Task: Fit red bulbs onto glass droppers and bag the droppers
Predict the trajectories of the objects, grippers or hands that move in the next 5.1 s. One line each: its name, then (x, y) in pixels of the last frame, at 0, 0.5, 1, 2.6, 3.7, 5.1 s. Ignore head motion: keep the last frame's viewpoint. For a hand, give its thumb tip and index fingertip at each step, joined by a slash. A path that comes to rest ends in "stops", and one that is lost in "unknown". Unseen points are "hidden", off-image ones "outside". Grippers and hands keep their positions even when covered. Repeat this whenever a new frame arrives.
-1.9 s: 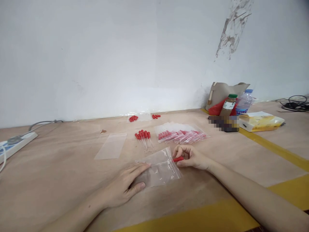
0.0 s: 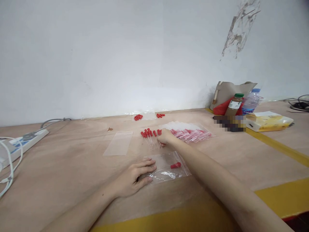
glass dropper with red bulb: (160, 137) (190, 138) (182, 151) (168, 165) (168, 165) hidden
glass dropper with red bulb: (156, 138) (156, 138) (156, 138) (165, 126) (171, 160) (165, 162)
left hand: (151, 179)/(159, 168) (151, 179)/(158, 167) (151, 178)/(157, 162) (151, 179)/(159, 167) (151, 179)/(157, 162) (151, 179)/(159, 166)
right hand: (157, 141)/(158, 143) (185, 139)/(192, 125) (183, 146)/(187, 144) (164, 124)/(163, 121) (180, 155)/(182, 154) (160, 132)/(160, 126)

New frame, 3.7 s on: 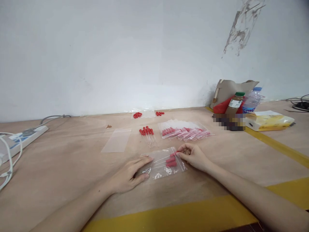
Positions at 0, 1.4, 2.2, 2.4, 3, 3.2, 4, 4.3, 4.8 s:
glass dropper with red bulb: (168, 157) (162, 160) (162, 160) hidden hidden hidden hidden hidden hidden
glass dropper with red bulb: hidden (159, 130) (173, 150) (169, 152) (162, 156) (162, 156) (161, 155) (160, 155) (158, 155)
right hand: (177, 153)/(179, 152) (159, 130)/(159, 124) (178, 145)/(180, 143) (176, 151)/(177, 148) (172, 155)/(172, 151) (173, 156)/(171, 152) (172, 155)/(170, 152) (172, 153)/(166, 155) (174, 137)/(171, 137)

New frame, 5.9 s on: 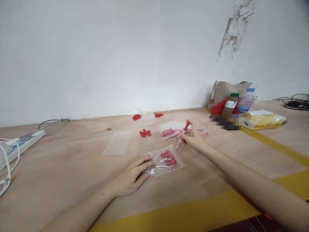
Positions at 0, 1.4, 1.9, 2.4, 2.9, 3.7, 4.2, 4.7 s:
clear zip bag: (163, 162) (163, 160) (163, 160) (163, 160) (165, 162) (179, 141) (186, 131) (186, 131)
clear zip bag: (117, 143) (117, 143) (117, 143) (117, 143) (117, 143) (119, 142) (124, 155) (127, 172)
glass dropper with red bulb: (183, 133) (173, 156) (169, 156) (165, 158) hidden hidden hidden hidden
left hand: (149, 174)/(157, 165) (148, 173)/(157, 164) (149, 172)/(157, 160) (149, 172)/(156, 160) (150, 174)/(157, 159) (117, 147)/(115, 143) (126, 157)/(121, 150) (126, 185)/(133, 171)
right hand: (179, 135)/(185, 121) (179, 154)/(181, 151) (176, 154)/(178, 151) (174, 153)/(175, 152) (173, 155)/(180, 157) unknown

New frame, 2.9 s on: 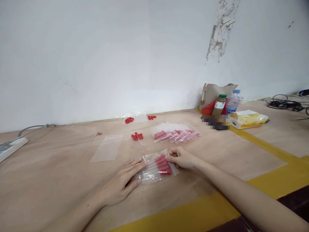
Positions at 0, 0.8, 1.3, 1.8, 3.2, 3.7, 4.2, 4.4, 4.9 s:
clear zip bag: (155, 166) (170, 144) (176, 133) stops
clear zip bag: (107, 149) (109, 147) (113, 161) (115, 180) (147, 172) (150, 168) (153, 165) stops
glass dropper with red bulb: hidden hidden (143, 141) hidden (166, 153) (159, 163) (154, 168) stops
left hand: (139, 180)/(147, 164) (106, 153)/(105, 149) (115, 163)/(111, 157) (113, 194)/(122, 178) (143, 180)/(147, 160) (149, 177)/(152, 159) (143, 176)/(149, 167) (143, 177)/(150, 168) (140, 178)/(147, 169)

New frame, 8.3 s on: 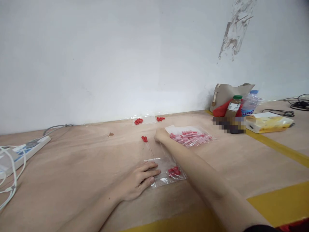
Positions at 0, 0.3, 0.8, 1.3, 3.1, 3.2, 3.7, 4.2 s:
glass dropper with red bulb: (159, 139) (178, 130) (180, 155) (165, 167) hidden hidden hidden hidden
glass dropper with red bulb: (147, 144) (147, 144) (147, 144) (147, 144) (160, 138) (164, 132) (187, 146) (173, 158)
glass dropper with red bulb: (145, 142) (145, 142) (145, 142) (145, 142) (158, 141) stops
left hand: (154, 179)/(163, 172) (154, 181)/(162, 170) (154, 180)/(160, 164) (155, 180)/(160, 164) (155, 181)/(162, 169) (154, 181)/(162, 170) (155, 181)/(162, 169) (154, 181)/(160, 163)
right hand: (156, 138)/(156, 134) (176, 119)/(176, 118) (189, 146)/(190, 146) (181, 161)/(177, 161) (152, 130)/(153, 128) (160, 129)/(161, 125) (186, 140)/(192, 137) (179, 158)/(180, 155)

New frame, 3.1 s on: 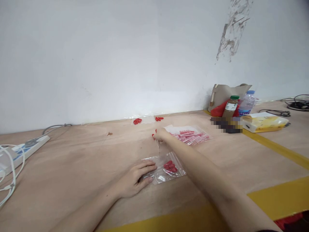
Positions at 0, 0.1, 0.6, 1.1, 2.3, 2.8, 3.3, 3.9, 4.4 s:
glass dropper with red bulb: (157, 137) (162, 132) (184, 145) (170, 157) (160, 161) stops
glass dropper with red bulb: (155, 140) (156, 141) (156, 141) (156, 141) (156, 141) (156, 141) (153, 140) (184, 144) (169, 159)
left hand: (151, 179)/(159, 168) (151, 180)/(158, 168) (151, 179)/(159, 168) (151, 179)/(157, 162) (150, 178)/(157, 167) (151, 178)/(160, 167) (151, 179)/(159, 169) stops
right hand: (150, 129)/(151, 127) (157, 129)/(159, 125) (183, 139)/(188, 137) (175, 157)/(177, 154) (173, 164)/(171, 163) (172, 148)/(172, 150) (149, 136)/(150, 135) (186, 137)/(189, 134) (174, 159)/(175, 155)

